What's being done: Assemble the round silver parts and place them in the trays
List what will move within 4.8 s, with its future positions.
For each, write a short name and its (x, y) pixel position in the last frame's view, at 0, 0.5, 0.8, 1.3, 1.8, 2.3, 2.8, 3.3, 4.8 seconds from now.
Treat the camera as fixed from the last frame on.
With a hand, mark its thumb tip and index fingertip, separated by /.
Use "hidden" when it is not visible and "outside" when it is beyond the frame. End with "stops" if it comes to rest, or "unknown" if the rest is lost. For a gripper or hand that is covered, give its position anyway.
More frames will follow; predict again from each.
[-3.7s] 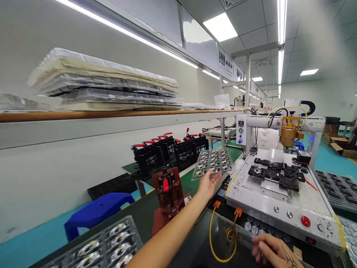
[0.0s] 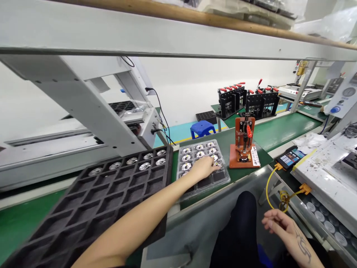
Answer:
round silver watch case: outside outside outside outside outside (347, 154) (325, 214) (322, 236) (334, 233)
round silver watch case: (218, 165) (329, 196) outside outside outside outside outside stops
left hand: (218, 167)/(213, 167) (288, 190)/(295, 194) (335, 208)/(341, 214) outside outside (349, 163)/(353, 151) (323, 221)/(329, 212) (318, 242)/(333, 241) (338, 229)/(339, 228)
right hand: (268, 220)/(264, 218) (294, 200)/(293, 181) (330, 210)/(332, 197) outside outside outside outside (345, 241)/(341, 233) outside

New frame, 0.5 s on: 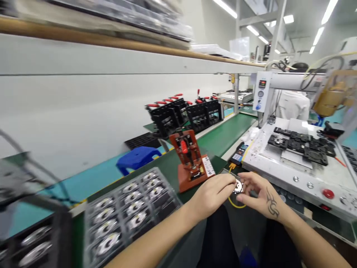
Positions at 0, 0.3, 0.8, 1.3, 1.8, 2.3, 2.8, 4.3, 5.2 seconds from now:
round silver watch case: (278, 141) (278, 141) (278, 138) (275, 126) (265, 140) (270, 190) (276, 208) (275, 202) (274, 206)
round silver watch case: (238, 187) (281, 176) (347, 171) (286, 135) (280, 137) (285, 132) stops
small round silver disc: hidden hidden hidden hidden hidden hidden hidden (287, 211) (276, 209)
left hand: (232, 191)/(238, 191) (265, 185)/(270, 187) (279, 142)/(279, 137) (279, 131)/(278, 125) (265, 147)/(266, 138) (269, 197)/(271, 188) (273, 215)/(281, 207) (274, 199)/(277, 196) (272, 204)/(276, 198)
right hand: (238, 196)/(237, 179) (264, 188)/(264, 177) (329, 179)/(331, 170) (282, 142)/(283, 138) (277, 139)/(279, 138) (348, 198)/outside (286, 202)/(283, 198) (289, 206)/(291, 216) (280, 204)/(284, 215)

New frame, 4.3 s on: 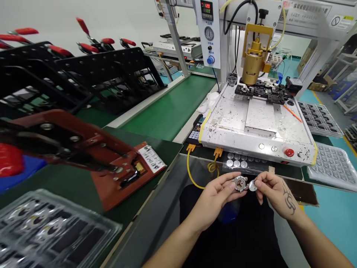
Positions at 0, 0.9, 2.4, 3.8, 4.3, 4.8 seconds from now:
red-handled press lever: (8, 160) (8, 160) (8, 160) outside (5, 86) (5, 86)
round silver watch case: hidden hidden hidden (99, 192) (108, 183) hidden
round silver watch case: (240, 183) (238, 190) (227, 186) (148, 171) (133, 167) (104, 190)
small round silver disc: (253, 185) (241, 191) hidden hidden hidden hidden
left hand: (238, 183)/(242, 174) (237, 190)/(241, 177) (229, 189)/(228, 186) outside (126, 184)/(120, 182) unknown
right hand: (255, 181)/(257, 187) (245, 185)/(250, 192) (229, 185)/(233, 186) (155, 175)/(152, 166) (138, 172)/(135, 167) (118, 189)/(122, 180)

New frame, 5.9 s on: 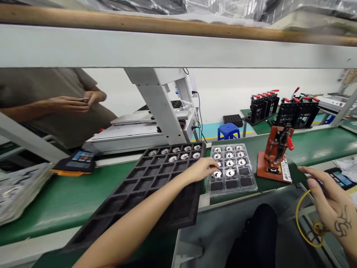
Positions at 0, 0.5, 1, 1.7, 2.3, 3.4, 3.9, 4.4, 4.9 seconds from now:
round silver watch case: (230, 173) (251, 168) outside hidden outside outside stops
left hand: (216, 168)/(218, 169) (251, 170)/(253, 170) outside outside outside outside outside outside outside
right hand: (310, 182)/(302, 170) (353, 233)/(339, 220) outside unknown

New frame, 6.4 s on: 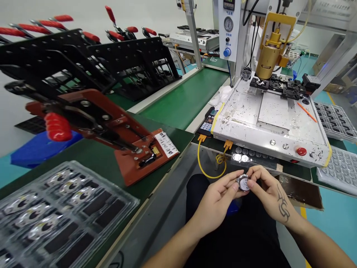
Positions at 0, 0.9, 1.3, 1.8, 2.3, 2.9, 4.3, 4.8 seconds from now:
red-handled press lever: (58, 127) (58, 127) (58, 127) (58, 127) (58, 127) outside (41, 61) (7, 133)
round silver watch case: (244, 182) (244, 184) (238, 180) (231, 179) (214, 175) (172, 150) (135, 167) (135, 167)
left hand: (242, 184)/(246, 171) (244, 188)/(247, 175) (236, 185)/(241, 166) (232, 183)/(231, 184) (185, 163)/(185, 162) outside unknown
right hand: (249, 180)/(252, 187) (249, 181)/(251, 188) (242, 184)/(237, 180) (232, 180)/(236, 183) (220, 177)/(209, 166) (180, 155)/(179, 144) (100, 93)/(134, 114) outside

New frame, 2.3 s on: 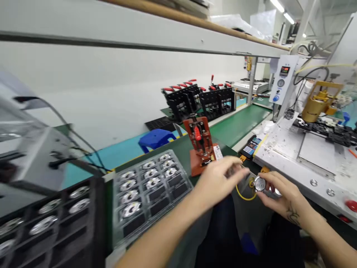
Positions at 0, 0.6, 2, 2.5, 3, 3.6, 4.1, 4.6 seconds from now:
red-handled press lever: (197, 133) (189, 99) (195, 105) (192, 134) (197, 132) stops
round silver watch case: (207, 161) (207, 161) outside outside outside outside hidden hidden
round silver watch case: (259, 183) (233, 158) (202, 164) (202, 164) (202, 164) (202, 164) hidden hidden
round silver watch case: (302, 124) (302, 124) (302, 124) (302, 124) (302, 124) (302, 124) (302, 124) (292, 136)
round silver watch case: (132, 209) (132, 209) (132, 209) (132, 209) (132, 209) (170, 184) (263, 178) (333, 172)
left hand: (245, 167)/(243, 168) (174, 88)/(182, 94) outside outside (43, 226)/(47, 225) (170, 185)/(170, 186) (260, 182)/(267, 183) (295, 138)/(297, 127)
right hand: (260, 190)/(255, 177) (234, 164)/(234, 156) (207, 120)/(213, 131) (189, 134)/(183, 132) (228, 166)/(224, 158) (244, 184)/(236, 183) (260, 190)/(260, 172) (336, 179)/(337, 167)

